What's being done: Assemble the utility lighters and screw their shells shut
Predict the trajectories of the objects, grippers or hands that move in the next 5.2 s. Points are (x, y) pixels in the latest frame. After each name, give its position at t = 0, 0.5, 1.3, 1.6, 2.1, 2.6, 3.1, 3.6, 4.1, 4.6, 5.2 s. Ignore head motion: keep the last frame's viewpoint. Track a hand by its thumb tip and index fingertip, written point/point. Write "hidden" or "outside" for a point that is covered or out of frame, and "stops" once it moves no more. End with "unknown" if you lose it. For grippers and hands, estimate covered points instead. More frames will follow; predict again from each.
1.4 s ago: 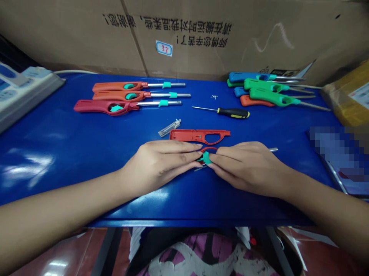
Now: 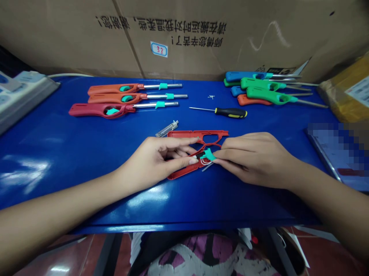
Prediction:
teal trigger with igniter: (208, 155) (209, 155) (211, 157) (210, 155) (206, 155) (206, 157) (205, 154) (204, 154) (205, 154) (204, 153) (201, 151)
left hand: (200, 162)/(202, 143) (200, 163)/(203, 147) (198, 163)/(203, 148) (199, 163)/(202, 148) (197, 160)/(203, 151) (197, 159)/(202, 148) (197, 156)/(198, 147) (197, 158)/(200, 145) (192, 155)/(200, 147) (193, 154)/(201, 147) (189, 152)/(199, 146)
right hand: (218, 161)/(215, 158) (221, 163)/(220, 160) (220, 166)/(222, 164) (220, 164)/(218, 159) (214, 157)/(216, 163) (211, 156)/(213, 163) (218, 162)/(214, 162) (213, 160)/(214, 162) (211, 162)/(206, 145) (211, 159)/(203, 141) (227, 154)/(227, 154)

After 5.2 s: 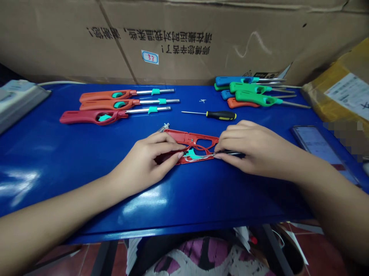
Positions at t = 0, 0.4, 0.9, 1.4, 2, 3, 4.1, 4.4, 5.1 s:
left hand: (181, 155)/(190, 149) (180, 155)/(191, 150) (180, 155)/(191, 150) (181, 156)/(192, 151) (184, 155)/(189, 157) (184, 156)/(191, 149) (185, 166)/(195, 163) (182, 167)/(195, 163) (184, 167)/(191, 165)
right hand: (218, 155)/(218, 156) (215, 157)/(217, 159) (214, 156)/(220, 160) (221, 154)/(222, 160) (216, 155)/(219, 162) (210, 157)/(210, 154) (206, 158)/(209, 158) stops

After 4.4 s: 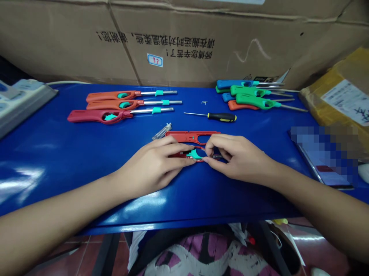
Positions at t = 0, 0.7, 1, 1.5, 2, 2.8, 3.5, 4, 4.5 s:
clear plastic fuel tank: (162, 132) (162, 132) (162, 132) (162, 132) (162, 132) (172, 138) (182, 151) (182, 149) (184, 152)
left hand: (184, 165)/(196, 162) (186, 165)/(193, 163) (186, 165)/(193, 165) (187, 164)/(192, 165) (178, 147)/(180, 143) (174, 142)/(170, 139) (182, 157)/(192, 149) (184, 153)/(191, 148) (185, 157)/(192, 153)
right hand: (208, 158)/(212, 159) (205, 157)/(210, 157) (206, 158)/(210, 158) (208, 157)/(211, 158) (211, 154)/(213, 154) (211, 155)/(210, 153) (203, 153)/(202, 149) (205, 151)/(203, 153) (207, 154)/(200, 156)

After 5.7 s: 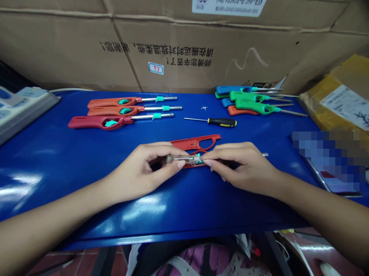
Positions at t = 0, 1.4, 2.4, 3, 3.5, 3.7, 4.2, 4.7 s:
left hand: (186, 164)/(193, 159) (186, 170)/(197, 166) (187, 166)/(195, 161) (181, 169)/(197, 162) (176, 172)/(187, 165) (177, 170)/(186, 165) (177, 168)/(183, 166) (176, 168)/(184, 161)
right hand: (208, 162)/(200, 165) (208, 169)/(202, 174) (207, 162)/(203, 164) (207, 165)/(201, 167) (205, 169)/(197, 165) (206, 170)/(193, 163) (206, 179)/(189, 166) (208, 169)/(190, 152)

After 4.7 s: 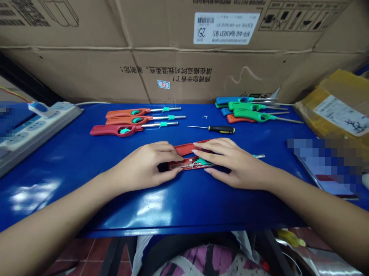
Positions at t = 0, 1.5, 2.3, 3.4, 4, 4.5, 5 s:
red lighter shell cover: (194, 148) (194, 148) (199, 147) (198, 142) (196, 155) (194, 162) (195, 163)
left hand: (180, 169)/(188, 163) (187, 175)/(204, 168) (182, 168)/(195, 161) (179, 152)/(186, 135) (173, 166)/(180, 155) (175, 171)/(178, 162) (177, 172)/(178, 161)
right hand: (208, 170)/(192, 155) (216, 163)/(211, 164) (218, 151)/(211, 151) (215, 139)/(218, 138) (208, 162)/(201, 147) (204, 166)/(198, 156) (205, 169)/(200, 157)

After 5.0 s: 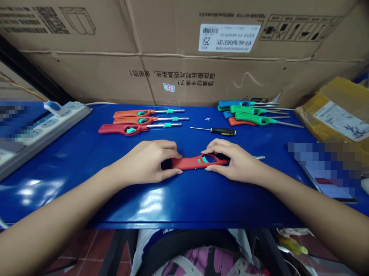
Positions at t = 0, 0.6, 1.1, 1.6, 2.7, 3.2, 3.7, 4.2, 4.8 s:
red lighter body with metal nozzle: (202, 165) (201, 162) (208, 155) (206, 156) (200, 147) (200, 153) (201, 155) (201, 154) (201, 150)
red lighter shell cover: (198, 162) (197, 158) (203, 153) (203, 153) (196, 146) (196, 152) (197, 154) (197, 153) (196, 148)
teal trigger with igniter: (205, 159) (209, 157) (213, 154) hidden (202, 145) (201, 150) (202, 153) (201, 151) hidden
left hand: (180, 170)/(181, 161) (181, 164)/(179, 159) (198, 155)/(193, 167) (194, 163)/(202, 151) (190, 147)/(192, 149) (192, 148)/(185, 166) (195, 155)/(192, 161) (193, 150)/(186, 167) (191, 152)/(198, 145)
right hand: (207, 168)/(202, 157) (208, 164)/(204, 158) (215, 161)/(207, 144) (215, 158)/(205, 148) (225, 149)/(221, 146) (225, 155)/(220, 153) (224, 156)/(220, 156) (223, 156)/(219, 152) (226, 151)/(228, 146)

